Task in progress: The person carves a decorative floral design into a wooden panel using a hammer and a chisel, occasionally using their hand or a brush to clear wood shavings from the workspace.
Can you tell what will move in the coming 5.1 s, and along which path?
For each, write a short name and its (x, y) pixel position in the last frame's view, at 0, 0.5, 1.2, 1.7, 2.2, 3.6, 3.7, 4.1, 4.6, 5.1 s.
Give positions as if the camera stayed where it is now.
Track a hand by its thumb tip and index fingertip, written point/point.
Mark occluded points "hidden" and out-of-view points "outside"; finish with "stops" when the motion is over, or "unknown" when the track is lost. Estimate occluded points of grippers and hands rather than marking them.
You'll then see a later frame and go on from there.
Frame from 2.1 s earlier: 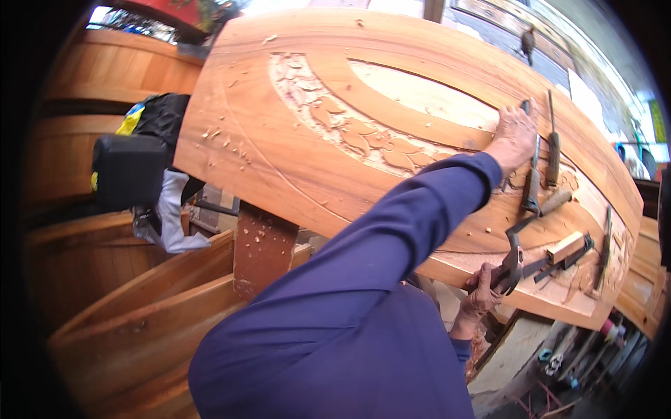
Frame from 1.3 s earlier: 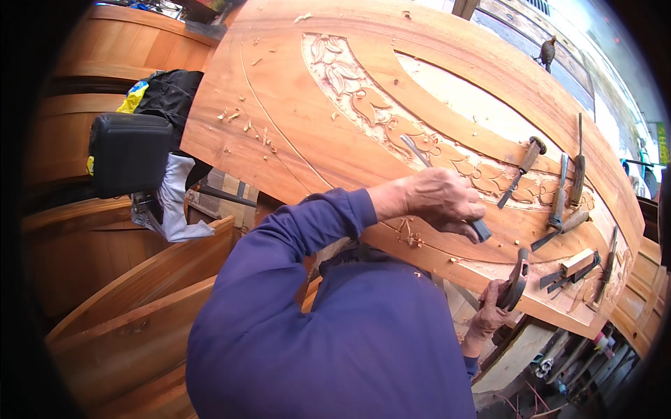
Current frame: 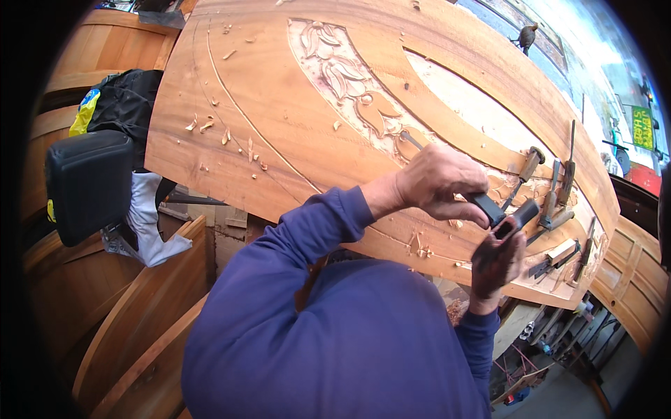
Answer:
claw hammer: (505, 230) (548, 240) (634, 234) (538, 125) (603, 139) (480, 30) (476, 28) (540, 37) (519, 38) (496, 41)
narrow chisel with black and blue handle: (461, 185) (477, 151) (484, 133) (502, 122) (438, 85) (418, 57) (422, 58) (370, 76) (374, 72) (316, 110)
left hand: (479, 233)/(475, 193) (522, 186)/(495, 165) (527, 151)/(503, 129) (520, 131)/(516, 136) (461, 36)/(460, 42) (432, 43)/(427, 42) (439, 46)/(433, 44) (362, 36)/(378, 54) (384, 47)/(387, 62) (267, 94)/(296, 82)
right hand: (502, 241)/(510, 240) (518, 231)/(548, 227) (607, 203)/(616, 200) (529, 142)/(548, 107) (569, 138)/(583, 126) (503, 7)/outside (492, 11)/outside (519, 61)/(525, 17) unknown

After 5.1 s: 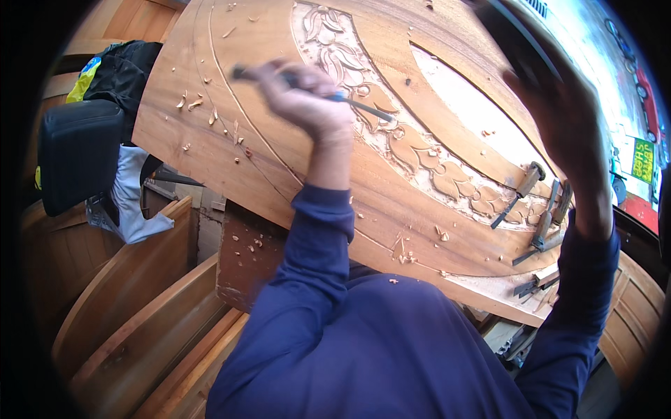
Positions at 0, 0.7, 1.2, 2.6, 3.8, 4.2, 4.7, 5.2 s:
claw hammer: (516, 42) (551, 144) (571, 113) hidden (499, 20) (473, 19) (440, 20) (525, 216)
narrow chisel with black and blue handle: (309, 91) (319, 143) (321, 140) (330, 130) (363, 58) (342, 96) (344, 141) (455, 65)
left hand: (258, 69)/(293, 59) (275, 123)/(303, 135) (286, 107)/(313, 124) (321, 93)/(340, 119) (388, 30)/(387, 59) (372, 59)/(371, 96) (381, 100)/(378, 124) (473, 23)/(483, 53)
right hand: (508, 76)/(504, 33) (525, 175)/(535, 159) (535, 143)/(549, 124) unknown

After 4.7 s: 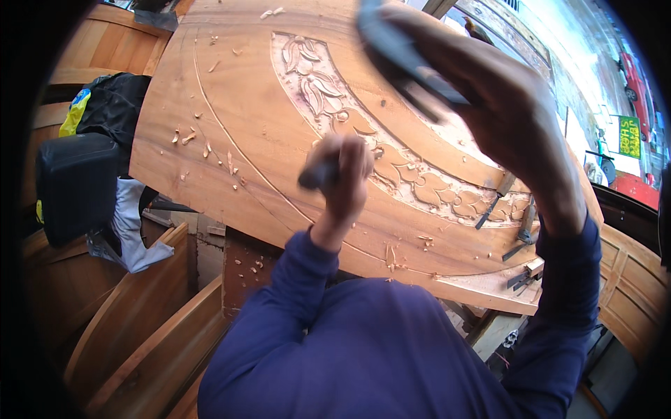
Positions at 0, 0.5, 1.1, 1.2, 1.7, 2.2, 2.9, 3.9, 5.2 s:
claw hammer: (398, 58) (505, 214) (515, 242) (516, 244) (532, 241) (503, 134) (490, 285) (519, 274) (515, 273)
narrow chisel with black and blue handle: (327, 171) (476, 71) (470, 119) (471, 120) (469, 116) (491, 120) (356, 181) (502, 264) (538, 226)
left hand: (355, 132)/(356, 152) (431, 48)/(445, 73) (493, 96)/(486, 130) (495, 95)/(487, 131) (487, 91)/(473, 123) (482, 118)/(466, 134) (334, 180)/(347, 148) (494, 208)/(498, 187) (523, 181)/(521, 154)
right hand: (434, 81)/(401, 35) (481, 231)/(504, 203) (487, 259)/(510, 239) (488, 260)/(512, 240) (504, 254)/(526, 237) (506, 157)/(529, 116) (472, 286)/(485, 279) (503, 277)/(511, 270) (497, 276)/(517, 266)

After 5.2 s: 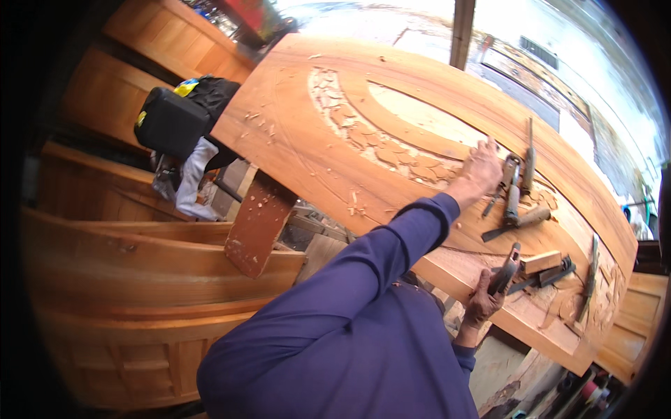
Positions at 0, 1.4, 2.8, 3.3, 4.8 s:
claw hammer: (506, 271) (502, 279) (521, 284) (523, 285) (460, 212)
narrow chisel with black and blue handle: (484, 168) (524, 196) stops
wide chisel with thick wooden handle: (522, 221) (522, 221) hidden (526, 183) (295, 132)
long thin chisel with dark wooden handle: (529, 160) (562, 198) (530, 230) stops
left hand: (492, 159)/(484, 135) (569, 203)/(572, 191) (512, 178)/(508, 159) (540, 189)/(525, 169) (275, 115)/(287, 112)
right hand: (483, 273)/(508, 264) (487, 276)/(514, 274) (501, 277)/(525, 277) (504, 278)/(528, 280) (441, 224)/(446, 223)

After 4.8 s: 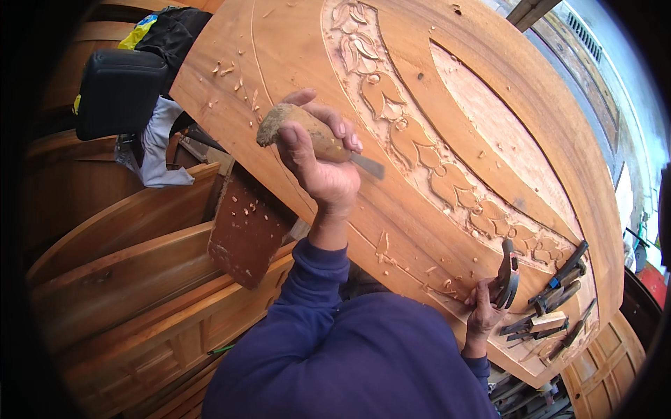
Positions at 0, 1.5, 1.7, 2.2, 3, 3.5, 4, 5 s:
claw hammer: (506, 275) (638, 177) (624, 109) (483, 145) (398, 178) (634, 207) (400, 163) hidden
wide chisel with thick wooden handle: (318, 138) (361, 132) (370, 125) (366, 94) (372, 120) (375, 137) (386, 125) (410, 98)
left hand: (281, 122)/(305, 95) (386, 109)/(368, 114) (405, 107)/(383, 113) (401, 90)/(395, 103) (439, 144)/(401, 109) (414, 129)/(396, 133) (432, 131)/(423, 117) (450, 109)/(431, 105)
right hand: (483, 281)/(487, 279) (568, 195)/(610, 161) (506, 123)/(480, 79) (511, 163)/(506, 124) (478, 174)/(397, 163) unknown

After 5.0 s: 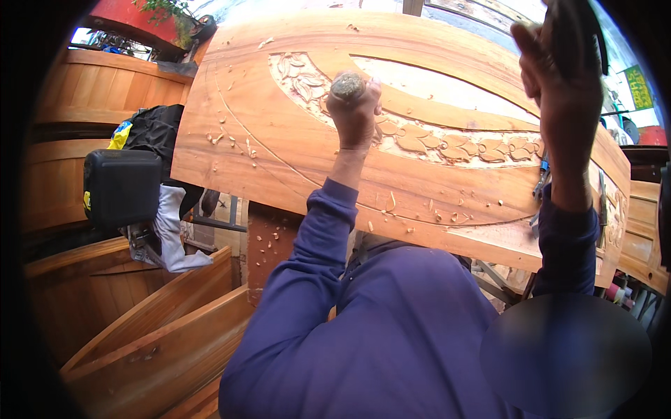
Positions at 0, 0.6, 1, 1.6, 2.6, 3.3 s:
claw hammer: (577, 37) (489, 25) (387, 77) (360, 130) (498, 190) (501, 188)
wide chisel with thick wooden handle: (351, 94) (367, 105) (376, 119) hidden (338, 91) (350, 73)
left hand: (376, 85)/(364, 89) (390, 101)/(379, 98) (404, 115)/(389, 110) (393, 120)/(383, 109) (323, 75)/(330, 68) (333, 43)/(358, 58)
right hand: (516, 29)/outside (408, 79)/(373, 43) (410, 89)/(373, 68) (414, 115)/(358, 113) (478, 205)/(483, 196) (480, 203)/(484, 195)

